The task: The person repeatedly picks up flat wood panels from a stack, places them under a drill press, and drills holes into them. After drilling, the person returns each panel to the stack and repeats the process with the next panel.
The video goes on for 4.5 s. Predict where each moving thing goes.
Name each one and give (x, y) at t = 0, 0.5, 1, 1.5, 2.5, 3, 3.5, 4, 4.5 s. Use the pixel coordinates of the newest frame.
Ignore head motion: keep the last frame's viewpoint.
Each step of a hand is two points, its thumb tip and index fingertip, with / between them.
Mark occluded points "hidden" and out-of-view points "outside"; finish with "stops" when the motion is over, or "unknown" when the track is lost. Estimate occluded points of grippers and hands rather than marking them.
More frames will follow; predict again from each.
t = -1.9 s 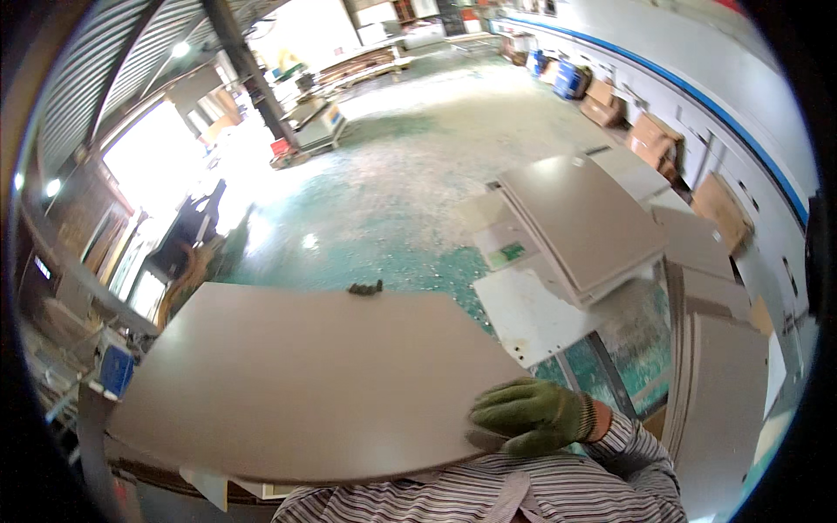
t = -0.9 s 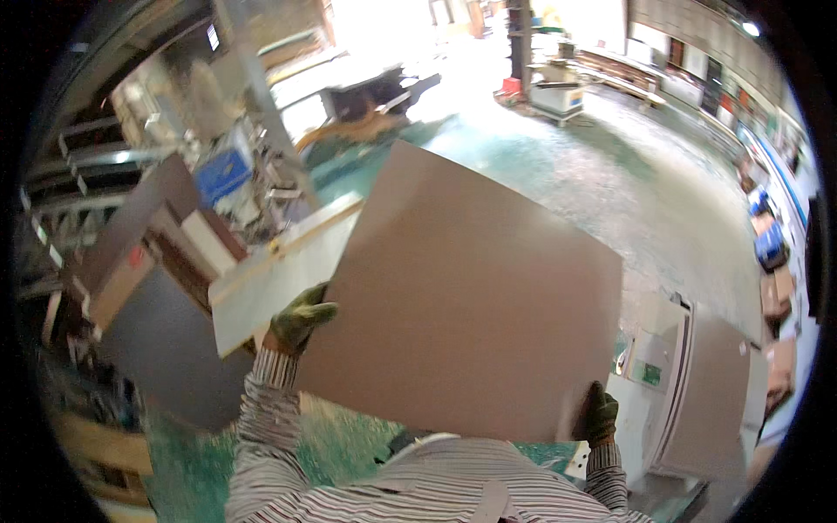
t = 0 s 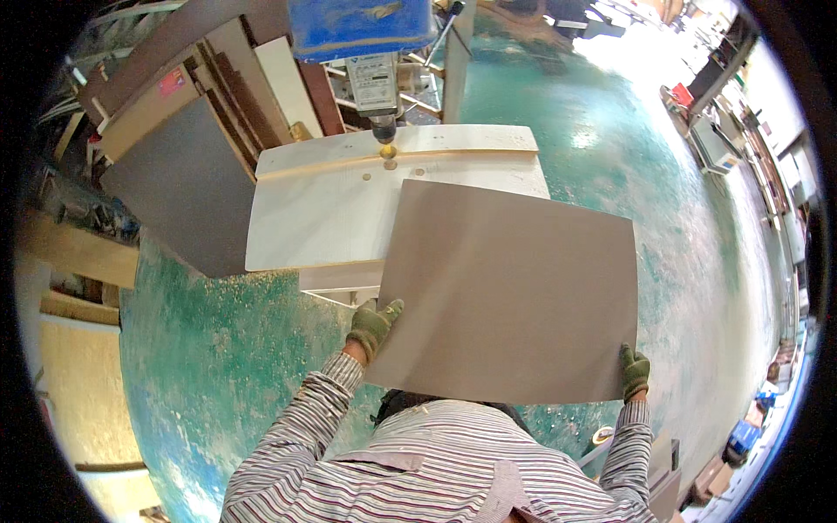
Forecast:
taupe rectangular wood panel: (513, 290) (493, 240) (482, 234) (482, 242) (467, 230) (464, 228) (462, 239) stops
drill press feed lever with black knob: (445, 29) (445, 29) (445, 29) (455, 25) (475, 20) (434, 90) (440, 100) (442, 105) (444, 110)
left hand: (396, 309)/(381, 297) (415, 236)/(392, 208) (408, 232)/(383, 205) unknown
right hand: (625, 344)/(623, 364) (602, 276)/(606, 290) (601, 270)/(600, 282) (600, 274)/(601, 286) (457, 16)/(449, 3) (443, 104)/(447, 114) (442, 117)/(442, 125) (441, 124)/(447, 128) (442, 124)/(447, 127)

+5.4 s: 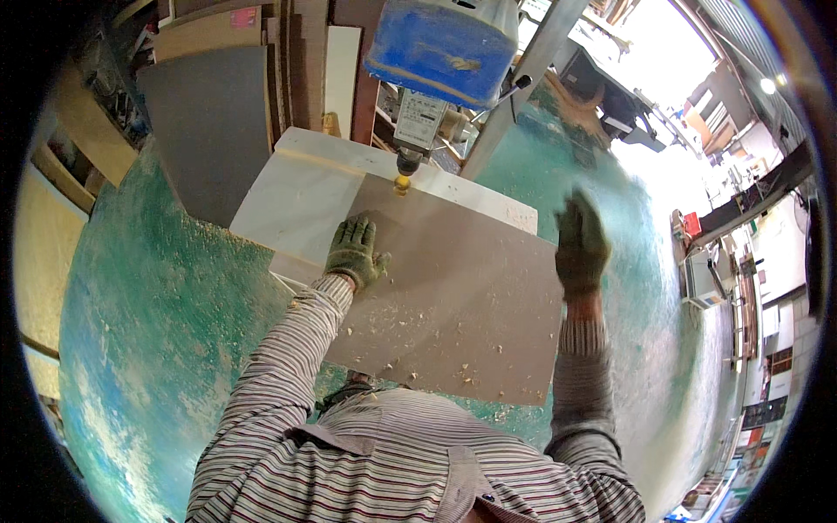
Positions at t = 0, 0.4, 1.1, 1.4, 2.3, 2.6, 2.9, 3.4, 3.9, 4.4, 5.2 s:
taupe rectangular wood panel: (447, 290) (451, 290) (317, 249) (320, 247) (329, 244) (313, 248) stops
drill press feed lever with black knob: (509, 94) (509, 94) (509, 94) (509, 94) (509, 94) (509, 94) (536, 100) (471, 144) (477, 161) stops
left hand: (384, 256)/(370, 222) (381, 257)/(368, 223) (342, 240)/(330, 209) (329, 238)/(318, 206) (336, 242)/(325, 211) (341, 243)/(327, 212) unknown
right hand: (568, 218)/(577, 197) (544, 371)/(536, 375) (372, 349)/(372, 346) (362, 346)/(359, 342) (377, 352)/(378, 346) (490, 197)/(507, 186) (524, 92)/(527, 79) (477, 158)/(474, 166) (475, 185)/(481, 189) (468, 186)/(471, 183) (470, 190)/(473, 182)

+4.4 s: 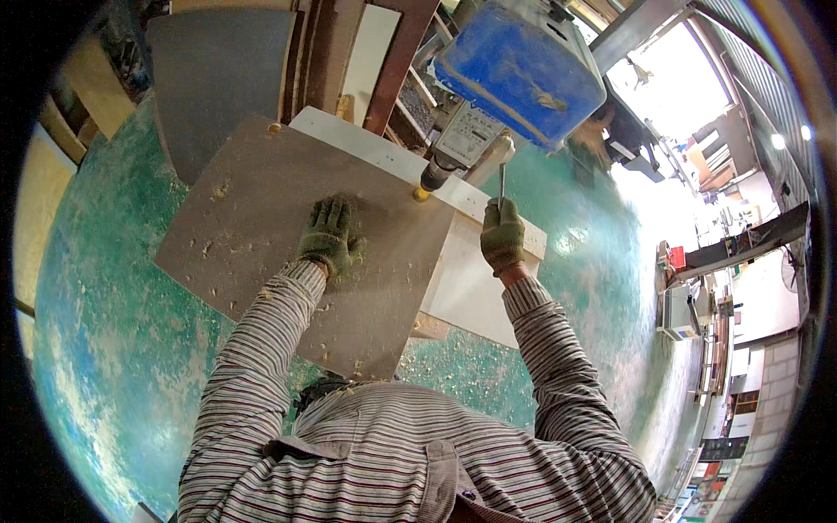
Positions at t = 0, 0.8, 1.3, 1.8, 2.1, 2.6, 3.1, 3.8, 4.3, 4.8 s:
taupe rectangular wood panel: (310, 244) (311, 247) (310, 246) (319, 265) (337, 295) (474, 388) (455, 518) outside outside outside
right hand: (492, 206)/(496, 203) (494, 210)/(497, 202) (458, 298)/(451, 299) (398, 351)/(398, 349) (419, 383)/(420, 385) (483, 494)/(492, 485) outside outside (161, 508)/(158, 502) outside

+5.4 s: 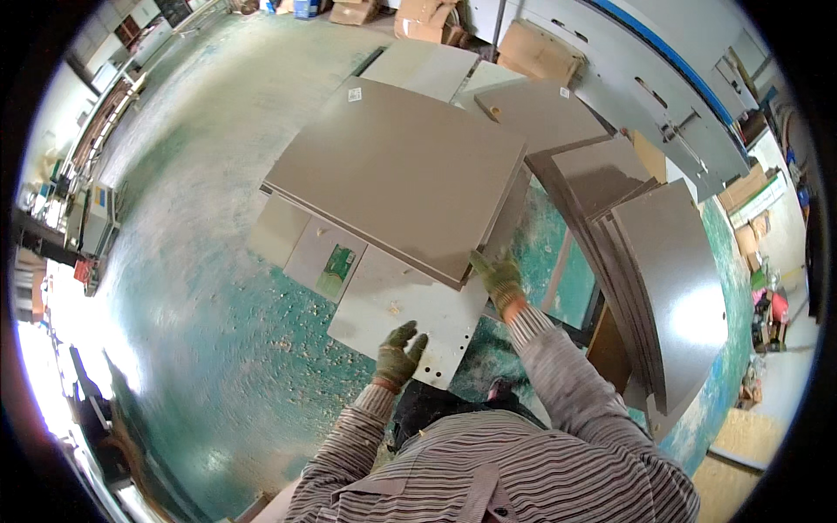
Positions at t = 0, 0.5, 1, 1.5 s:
taupe wood panel with white sticker: (396, 173) (403, 194) (416, 245) (404, 249)
left hand: (424, 338)/(414, 325) (403, 305)/(411, 300) (360, 349)/(368, 340) (350, 349)/(361, 340)
right hand: (469, 254)/(504, 249) (470, 292)/(473, 290) (450, 364)/(447, 330) (534, 271)/(550, 248)

